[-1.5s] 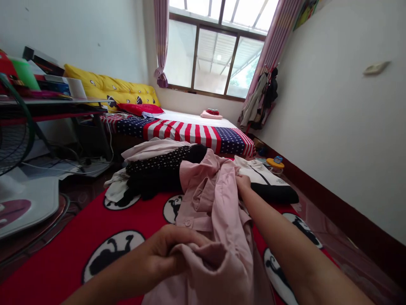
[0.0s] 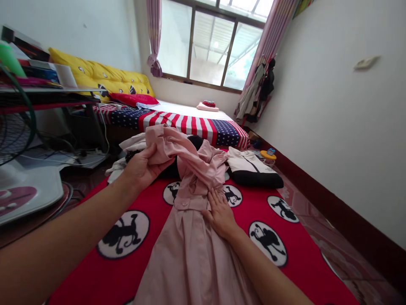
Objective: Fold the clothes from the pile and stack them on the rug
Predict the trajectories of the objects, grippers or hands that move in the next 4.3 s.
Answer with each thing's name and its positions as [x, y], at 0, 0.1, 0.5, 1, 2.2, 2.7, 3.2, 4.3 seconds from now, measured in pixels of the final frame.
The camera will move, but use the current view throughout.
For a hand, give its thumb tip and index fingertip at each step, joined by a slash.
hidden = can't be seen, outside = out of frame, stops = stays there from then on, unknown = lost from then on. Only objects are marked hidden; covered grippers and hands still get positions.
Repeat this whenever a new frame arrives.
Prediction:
pink buttoned coat: [195, 216] [196, 216] [197, 212] [198, 215] [202, 214] [203, 216] [201, 214] [205, 257]
left hand: [158, 144]/[163, 138] [160, 144]/[165, 140] [150, 154]/[154, 155] [133, 150]/[134, 148] [196, 171]/[195, 173] [204, 168]/[203, 168] [204, 177]/[206, 167] [165, 229]/[179, 217]
right hand: [202, 209]/[208, 192] [199, 212]/[207, 191] [206, 183]/[203, 183] [194, 173]/[192, 168] [217, 176]/[225, 162] [206, 177]/[206, 178] [216, 174]/[211, 173] [241, 232]/[230, 216]

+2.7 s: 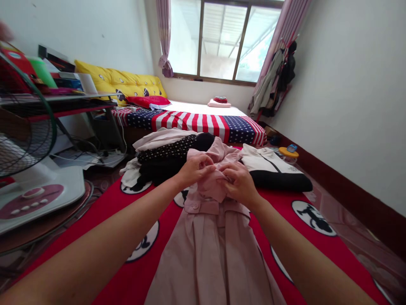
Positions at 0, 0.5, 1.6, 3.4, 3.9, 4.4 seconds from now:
pink buttoned coat: [214, 222] [212, 222] [218, 270] [222, 228] stops
left hand: [216, 168]/[214, 167] [216, 178]/[217, 166] [173, 234]/[189, 221] [204, 193]/[203, 185] unknown
right hand: [218, 178]/[218, 179] [230, 175]/[223, 174] [260, 244]/[247, 224] [242, 200]/[245, 181] [231, 160]/[232, 153] [234, 174]/[237, 174]

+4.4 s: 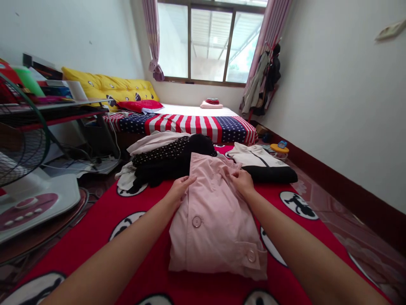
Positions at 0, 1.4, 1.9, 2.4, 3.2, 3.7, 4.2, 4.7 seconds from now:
pink buttoned coat: [216, 219] [212, 200] [219, 230] [225, 257] [213, 256] [213, 249] [213, 248] [213, 245]
left hand: [200, 177]/[197, 177] [144, 217]/[141, 209] [121, 216]/[124, 210] [122, 217]/[129, 212] [200, 262]/[188, 221] [193, 264]/[190, 242] [193, 265]/[194, 250] [189, 268]/[199, 265]
right hand: [226, 170]/[229, 171] [209, 194]/[210, 188] unknown

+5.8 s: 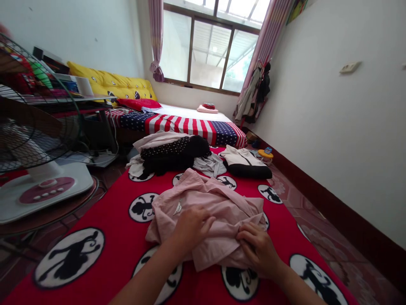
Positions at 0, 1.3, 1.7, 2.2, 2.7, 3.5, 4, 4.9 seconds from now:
pink buttoned coat: [209, 216] [212, 222] [215, 222] [216, 223] [217, 223] [217, 223] [214, 219] [214, 214]
left hand: [214, 223]/[212, 221] [163, 224]/[161, 222] [160, 215]/[152, 225] [163, 201]/[163, 206] [153, 202]/[155, 194] [167, 224]/[160, 217] [165, 219]/[156, 209] [166, 202]/[159, 200]
right hand: [242, 239]/[238, 244] [204, 220]/[200, 221] [205, 220]/[200, 221] [205, 220]/[200, 220] [199, 229]/[198, 219] [185, 237]/[182, 236] [194, 188]/[190, 183] [189, 185]/[188, 185]

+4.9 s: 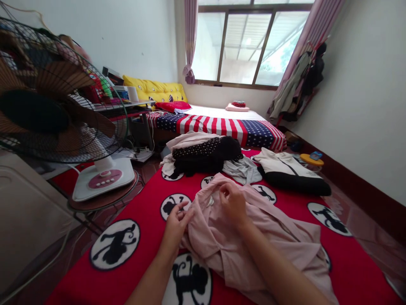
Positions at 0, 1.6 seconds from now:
left hand: [196, 209]/[188, 203] [254, 242]/[253, 219]
right hand: [220, 192]/[218, 192] [276, 241]/[271, 225]

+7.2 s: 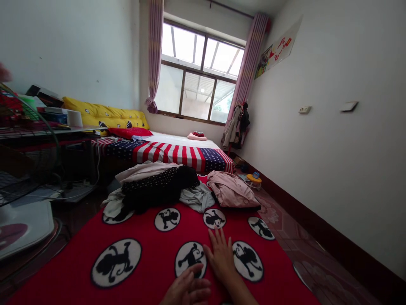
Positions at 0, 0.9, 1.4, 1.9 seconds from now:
black polka-dot garment: [159, 180] [159, 180] [166, 180] [182, 227]
left hand: [192, 269]/[200, 266] [176, 208]/[180, 202] [170, 184]/[168, 175] [173, 274]/[188, 260]
right hand: [205, 242]/[209, 227] [208, 259]/[203, 252] [209, 257]/[204, 253] [221, 246]/[217, 242]

